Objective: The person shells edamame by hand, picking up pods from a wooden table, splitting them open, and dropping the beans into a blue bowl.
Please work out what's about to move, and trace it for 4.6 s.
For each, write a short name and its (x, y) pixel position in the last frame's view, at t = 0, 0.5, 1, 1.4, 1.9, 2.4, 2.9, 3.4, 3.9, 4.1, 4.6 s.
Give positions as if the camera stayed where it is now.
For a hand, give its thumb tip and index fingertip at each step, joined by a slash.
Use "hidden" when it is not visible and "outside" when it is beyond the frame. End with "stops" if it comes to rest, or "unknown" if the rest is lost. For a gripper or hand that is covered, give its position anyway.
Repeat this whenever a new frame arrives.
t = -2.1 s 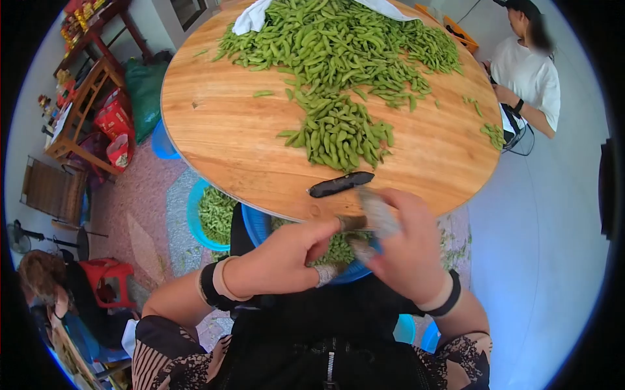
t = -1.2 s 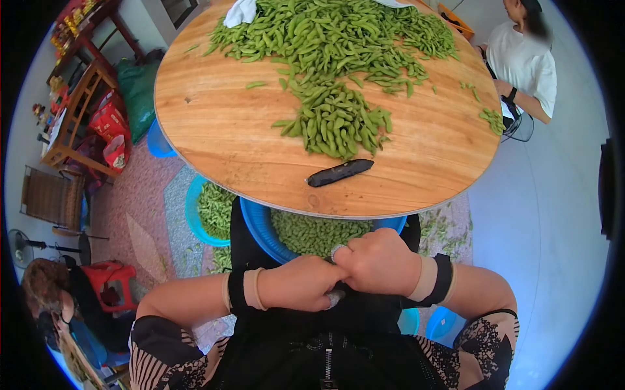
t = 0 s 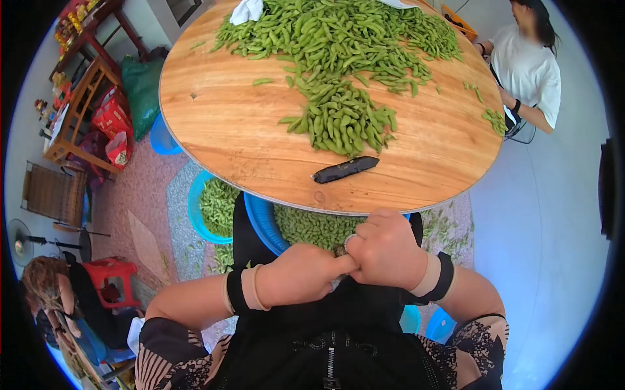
black taped knife: (346, 170) (346, 170) (324, 180) (342, 174) (403, 116) (427, 172) (401, 204) (380, 231) (374, 235) (374, 235) (365, 239)
few green edamame pods: hidden hidden hidden hidden (391, 129) (403, 160) (376, 192) (364, 219) (358, 221) (358, 227) (348, 239)
left hand: (334, 279)/(351, 268) (330, 279)/(338, 263) (369, 307)/(373, 273) (366, 302)/(357, 284) (339, 275)/(340, 264) (359, 239)/(359, 231) (365, 211)/(368, 208) (353, 231)/(355, 223) (342, 238)/(348, 227) (342, 233)/(346, 223) (344, 254)/(345, 239)
right hand: (354, 263)/(363, 255) (349, 262)/(341, 245) (334, 191)/(324, 177) (353, 189)/(350, 176) (397, 124)/(406, 115) (411, 171)/(413, 164) (390, 203)/(391, 178) (382, 238)/(370, 210) (376, 242)/(362, 221) (376, 240)/(361, 226) (364, 242)/(350, 234)

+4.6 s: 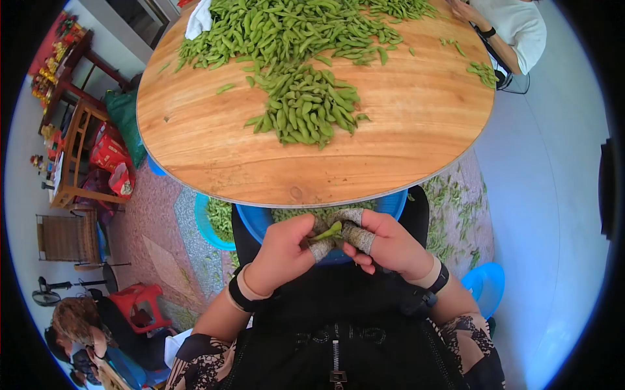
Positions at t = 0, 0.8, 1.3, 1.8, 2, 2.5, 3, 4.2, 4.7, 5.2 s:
black taped knife: (352, 228) (342, 226) (328, 234) (324, 233) (323, 240) (335, 234) (336, 227) (346, 230) (336, 238) (332, 245)
few green edamame pods: (329, 232) (320, 226) (313, 243) (305, 229) (308, 240) (288, 235) (305, 235) (295, 261) (306, 229) (305, 240)
left hand: (328, 248)/(327, 233) (311, 236)/(326, 238) (295, 258)/(314, 253) (290, 251)/(305, 224) (299, 256)/(307, 228) (263, 210)/(293, 211) (296, 236)/(301, 215) (305, 246)/(320, 249) (300, 238)/(309, 228) (295, 238)/(304, 240)
right hand: (345, 233)/(330, 227) (339, 235)/(324, 224) (327, 244)/(332, 231) (328, 246)/(331, 234) (325, 252)/(330, 241) (330, 242)/(325, 224) (319, 237)/(315, 222) (326, 243)/(319, 227) (336, 250)/(318, 233) (326, 248)/(313, 226)

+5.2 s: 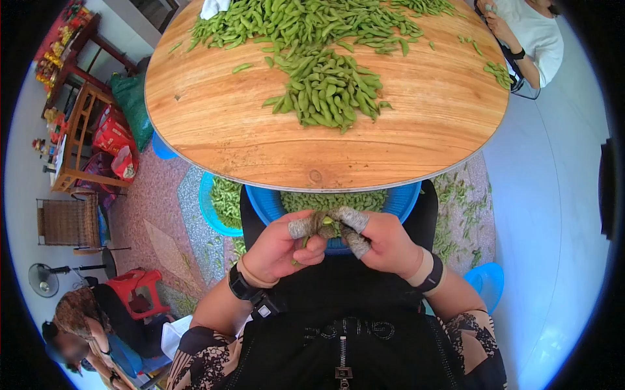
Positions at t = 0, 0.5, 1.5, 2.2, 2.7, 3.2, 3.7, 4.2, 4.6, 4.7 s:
black taped knife: (353, 232) (355, 218) (361, 218) (358, 211) (363, 212) (361, 209) (353, 219) (352, 219) (348, 221) (353, 230)
few green edamame pods: (325, 225) (328, 230) (333, 226) (335, 222) (334, 218) (336, 226) (333, 220) (333, 222) (334, 231) (326, 239)
left hand: (316, 223)/(326, 225) (322, 223)/(338, 233) (318, 219)/(329, 221) (323, 234)/(332, 226) (322, 232)/(325, 222) (326, 223)/(336, 228) (313, 230)/(325, 219) (312, 232)/(320, 222) (322, 231)/(325, 231) (315, 220)/(324, 222)
right hand: (346, 234)/(333, 211) (343, 230)/(336, 219) (346, 234)/(344, 226) (344, 225)/(338, 219) (352, 221)/(349, 206) (349, 219)/(343, 200) (353, 233)/(334, 208) (354, 235)/(333, 208) (349, 240)/(330, 218) (345, 237)/(329, 211)

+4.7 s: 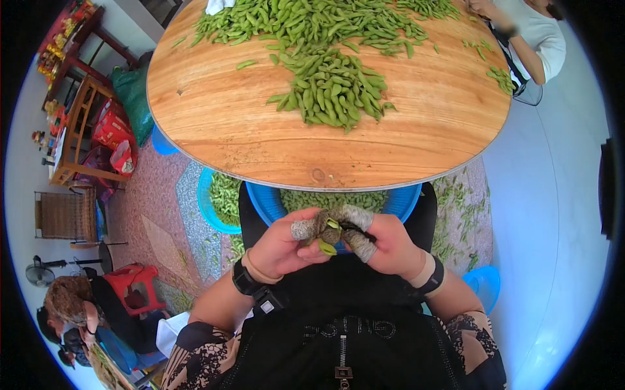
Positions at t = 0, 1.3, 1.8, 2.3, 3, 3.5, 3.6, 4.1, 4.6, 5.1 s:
black taped knife: (355, 230) (406, 111) (379, 185) (373, 204) (369, 197) (366, 186) (366, 182) (372, 193) (381, 204) (368, 206)
few green edamame pods: hidden (386, 103) (348, 184) (348, 221) (340, 186) (345, 180) (348, 177) (347, 187) (350, 208) (348, 226)
left hand: (317, 219)/(326, 221) (229, 219)/(220, 204) (336, 180)/(351, 171) (338, 205)/(352, 202) (332, 202)/(341, 194) (324, 200)/(331, 189) (331, 195)/(334, 186) (345, 202)/(342, 196) (329, 227)/(332, 224) (341, 239)/(347, 245)
right hand: (347, 236)/(332, 210) (399, 118)/(401, 101) (375, 188)/(363, 160) (373, 209)/(357, 181) (372, 214)/(352, 185) (364, 201)/(344, 177) (365, 194)/(346, 179) (363, 202)/(348, 185) (370, 207)/(363, 188) (353, 222)/(345, 219)

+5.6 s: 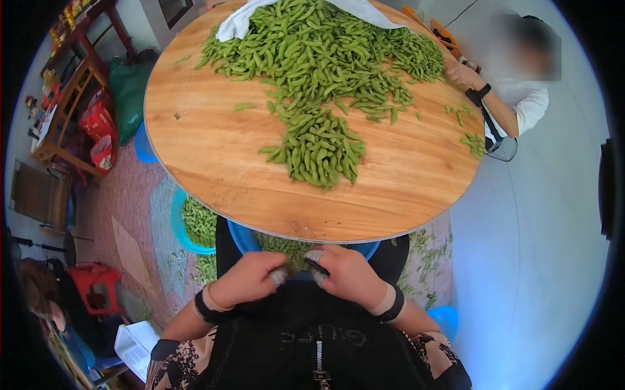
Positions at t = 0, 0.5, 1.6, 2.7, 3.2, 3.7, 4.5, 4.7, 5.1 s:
black taped knife: (316, 266) (358, 161) (340, 250) (338, 251) (334, 255) (334, 256) (329, 262) (334, 263) (341, 245)
few green edamame pods: hidden (346, 166) (320, 240) (317, 242) (321, 254) (319, 252) (309, 268) (316, 277) (259, 242)
left hand: (281, 276)/(288, 271) (224, 240)/(219, 239) (312, 255)/(320, 251) (301, 256)/(305, 251) (312, 267)/(325, 263) (310, 264)/(310, 268) (295, 275)/(297, 269) (306, 290)/(313, 287) (246, 253)/(245, 251)
right hand: (319, 275)/(313, 259) (351, 169)/(356, 160) (334, 262)/(327, 234) (331, 260)/(320, 240) (333, 261)/(317, 254) (331, 261)/(317, 254) (315, 271)/(320, 257) (318, 278)/(314, 272) (334, 247)/(333, 232)

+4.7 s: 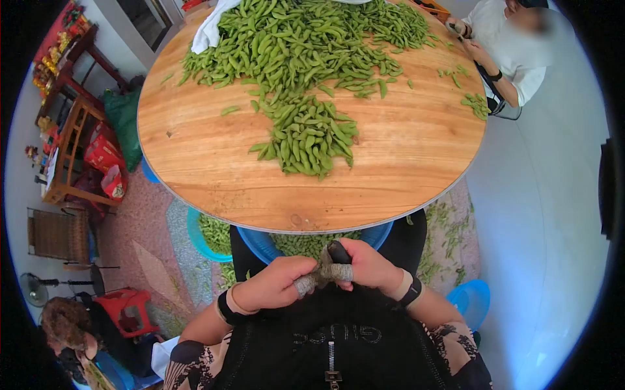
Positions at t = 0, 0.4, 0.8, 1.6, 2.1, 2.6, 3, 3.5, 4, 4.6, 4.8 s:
black taped knife: (339, 253) (342, 233) (360, 163) (354, 221) (346, 230) (343, 245) (368, 185) (378, 177) (354, 215) (347, 225) (338, 238)
few green edamame pods: (321, 270) (263, 241) hidden hidden hidden hidden hidden hidden hidden hidden hidden
green edamame pod: hidden hidden (346, 158) (318, 202) (325, 225) (322, 232) (252, 232) hidden hidden hidden hidden
green edamame pod: hidden hidden hidden hidden hidden hidden (358, 169) (361, 183) (332, 238) (315, 225) (318, 229)
left hand: (312, 285)/(319, 281) (251, 254)/(251, 252) (232, 242)/(233, 237) (323, 215)/(331, 213) (312, 240)/(315, 233) (306, 234)/(319, 236) (244, 239)/(252, 236) (246, 232)/(246, 223) (314, 230)/(335, 220) (311, 235)/(320, 232) (310, 239)/(317, 237)
right hand: (323, 271)/(320, 265) (335, 237)/(332, 221) (356, 169)/(362, 160) (340, 235)/(341, 211) (343, 243)/(330, 217) (338, 253)/(326, 225) (357, 192)/(360, 175) (365, 187)/(366, 179) (334, 226)/(330, 206) (340, 240)/(337, 210) (336, 245)/(324, 220)

